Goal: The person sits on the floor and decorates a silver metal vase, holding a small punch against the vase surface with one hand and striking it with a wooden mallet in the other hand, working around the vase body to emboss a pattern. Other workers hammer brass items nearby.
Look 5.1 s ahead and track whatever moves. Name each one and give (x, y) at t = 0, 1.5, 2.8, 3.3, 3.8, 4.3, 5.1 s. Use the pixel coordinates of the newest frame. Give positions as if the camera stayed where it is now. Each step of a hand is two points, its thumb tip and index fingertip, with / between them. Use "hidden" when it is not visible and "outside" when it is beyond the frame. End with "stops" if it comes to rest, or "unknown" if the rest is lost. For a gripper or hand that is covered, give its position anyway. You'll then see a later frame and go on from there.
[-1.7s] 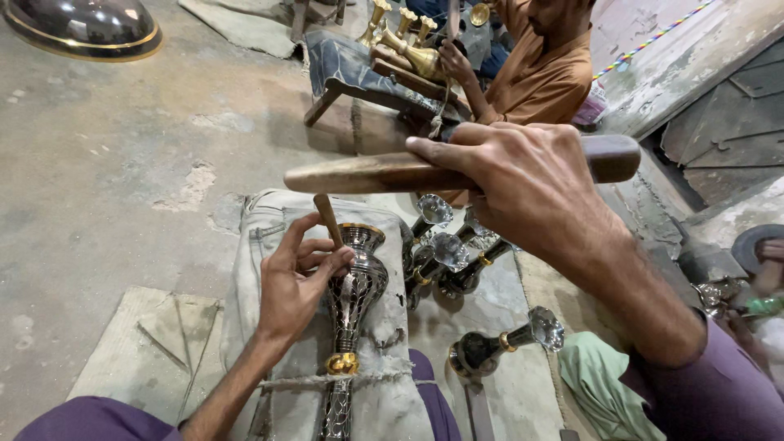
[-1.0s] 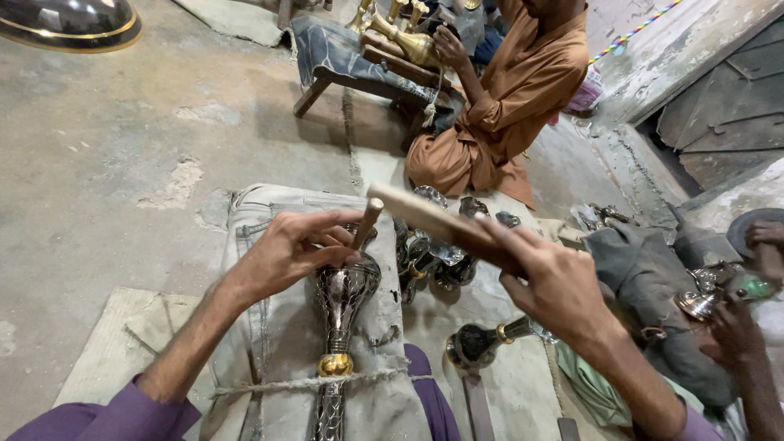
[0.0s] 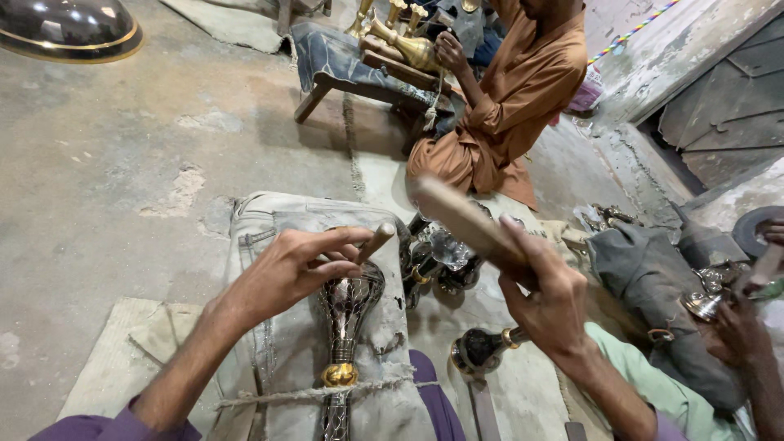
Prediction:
wooden mallet: (484, 234) (394, 132) (391, 320) (428, 354) (462, 386) (423, 293) (454, 272)
small punch: (372, 245) (297, 241) (224, 298) (260, 350) (257, 295) (336, 271) (356, 275)
engraved silver vase with gold collar: (347, 316) (347, 316) (347, 316) (315, 296) (355, 322) stops
left hand: (356, 269)/(378, 233) (322, 261)/(296, 232) (250, 315)/(217, 288) (286, 365)/(258, 336) (270, 325)/(236, 280) (328, 293)/(338, 249) (339, 296)/(352, 256)
right hand: (508, 268)/(516, 222) (413, 154)/(366, 94) (410, 373)/(424, 344) outside/(314, 435) (396, 423)/(426, 403) (418, 370)/(435, 327) (480, 328)/(490, 267)

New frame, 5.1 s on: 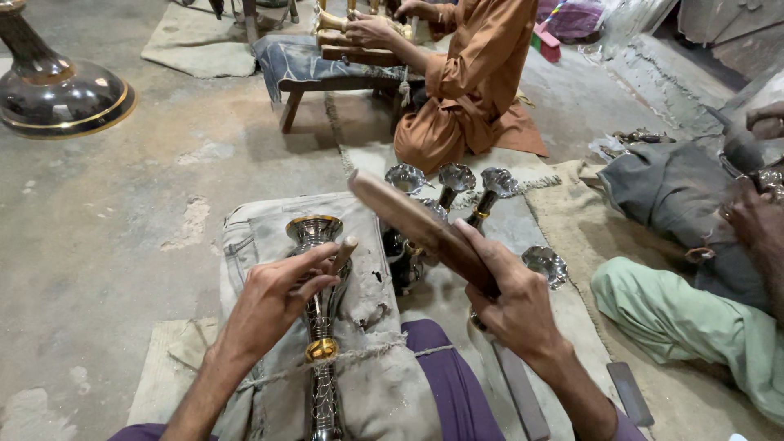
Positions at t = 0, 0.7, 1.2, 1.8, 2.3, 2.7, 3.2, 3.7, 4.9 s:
wooden mallet: (431, 236) (429, 223) (423, 228) (430, 256) (434, 249) (436, 271) (435, 311) (424, 258) (429, 245)
small punch: (342, 260) (341, 262) (340, 259) (338, 259) (353, 260) (370, 269) (373, 302) (324, 260) (347, 263)
left hand: (330, 283)/(333, 243) (334, 283)/(335, 245) (333, 286)/(334, 245) (335, 286)/(332, 244) (342, 289)/(345, 248) (353, 295)/(369, 256) (341, 297)/(379, 285) (330, 287)/(319, 246) (338, 293)/(340, 252)
right hand: (471, 285)/(460, 223) (463, 278)/(453, 217) (457, 274)/(438, 218) (468, 284)/(438, 226) (475, 283)/(454, 221) (470, 318)/(470, 262) (460, 329)/(471, 298) (465, 287)/(429, 238) (471, 286)/(446, 228)

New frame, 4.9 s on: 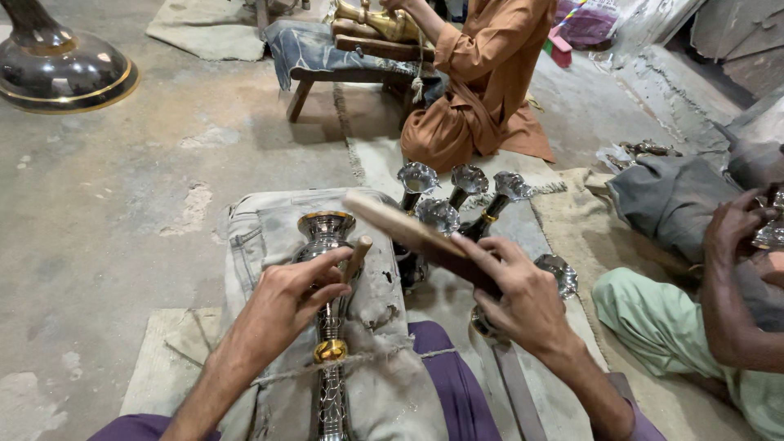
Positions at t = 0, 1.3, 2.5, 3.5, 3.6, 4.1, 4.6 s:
wooden mallet: (439, 247) (355, 197) (415, 235) (432, 267) (465, 250) (454, 242) (380, 197)
small punch: (355, 261) (298, 267) (337, 259) (372, 274) (373, 277) (358, 269) (317, 264)
left hand: (344, 291)/(348, 249) (318, 291)/(293, 257) (336, 287)/(333, 251) (357, 300)/(366, 260) (356, 305)/(369, 266) (344, 298)/(351, 258) (326, 294)/(309, 259)
right hand: (479, 291)/(458, 231) (422, 227)/(381, 181) (462, 268)/(431, 205) (463, 316)/(461, 259) (460, 314)/(471, 257) (471, 301)/(458, 242) (445, 241)/(392, 189)

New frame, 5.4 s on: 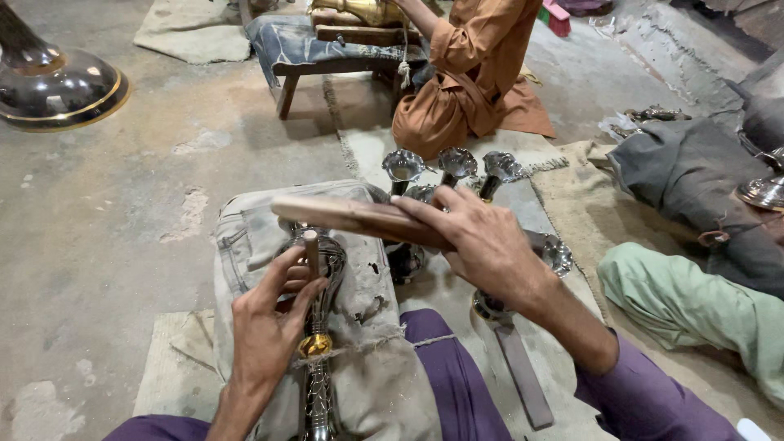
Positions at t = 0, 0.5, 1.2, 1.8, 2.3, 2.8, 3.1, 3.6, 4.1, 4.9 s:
wooden mallet: (392, 224) (393, 228) (391, 235) (416, 232) (428, 296) (440, 306) (448, 313) (465, 326) (392, 252) (367, 227)
small punch: (312, 256) (313, 267) (319, 263) (345, 264) (333, 258) (278, 339) (275, 336) (287, 279) (303, 276) (287, 287)
left hand: (320, 286)/(307, 245) (321, 287)/(307, 247) (321, 290)/(313, 251) (333, 297)/(339, 253) (322, 287)/(330, 239) (305, 352)/(274, 337) (300, 351)/(271, 331) (307, 301)/(279, 267) (315, 301)/(296, 268) (311, 309)/(279, 278)
right hand: (448, 243)/(395, 194) (445, 235)/(399, 187) (444, 249)/(408, 198) (446, 278)/(437, 240) (445, 354)/(448, 315) (391, 416)/(383, 405) (381, 424)/(374, 413) (396, 383)/(414, 359) (443, 281)/(417, 229) (394, 231)/(340, 189)

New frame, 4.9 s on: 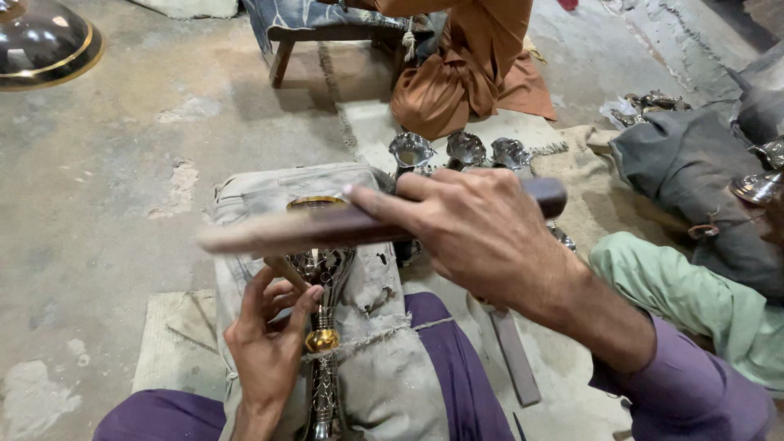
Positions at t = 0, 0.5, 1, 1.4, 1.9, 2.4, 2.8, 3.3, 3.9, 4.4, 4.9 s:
wooden mallet: (380, 220) (414, 216) (379, 217) (408, 226) (410, 215) (434, 231) (480, 263) (496, 328) (410, 240) (409, 187) (425, 198)
small punch: (289, 273) (299, 266) (304, 266) (319, 262) (338, 254) (353, 255) (379, 275) (303, 211) (325, 213) (335, 208) (359, 206)
left hand: (314, 295)/(282, 264) (320, 288)/(291, 254) (322, 288)/(295, 254) (330, 285)/(312, 251) (336, 285)/(334, 245) (345, 287)/(346, 242) (357, 299)/(376, 265) (319, 237)/(300, 202) (334, 234)/(319, 197) (337, 232)/(330, 197) (349, 231)/(354, 197)
right hand: (407, 225)/(353, 180) (450, 224)/(403, 184) (433, 221)/(380, 176) (451, 232)/(405, 185) (459, 254)/(443, 202) (461, 275)/(450, 232) (453, 315)/(460, 283) (410, 361)/(429, 340) (454, 270)/(437, 227) (455, 235)/(454, 169) (469, 241)/(466, 188)

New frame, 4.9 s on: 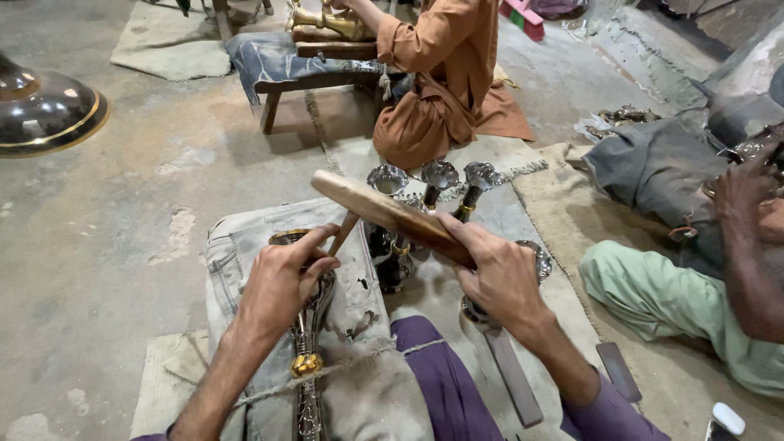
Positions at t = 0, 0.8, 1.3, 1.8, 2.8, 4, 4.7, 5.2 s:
wooden mallet: (404, 223) (470, 259) (409, 289) (426, 193) (388, 200) (429, 273) (433, 238) (404, 210)
small punch: (342, 235) (379, 262) (336, 229) (340, 232) (324, 244) (375, 259) (353, 237) (352, 236)
left hand: (334, 259)/(336, 227) (353, 279)/(373, 256) (331, 258)/(334, 219) (333, 257)/(335, 221) (326, 265)/(317, 231) (353, 277)/(370, 249) (343, 263)/(357, 224) (345, 262)/(349, 227)
right hand: (451, 261)/(442, 210) (445, 313)/(458, 281) (441, 329)/(432, 280) (462, 254)/(452, 189) (458, 250)/(426, 187) (442, 328)/(444, 288) (483, 286)/(462, 230) (456, 249)/(435, 197)

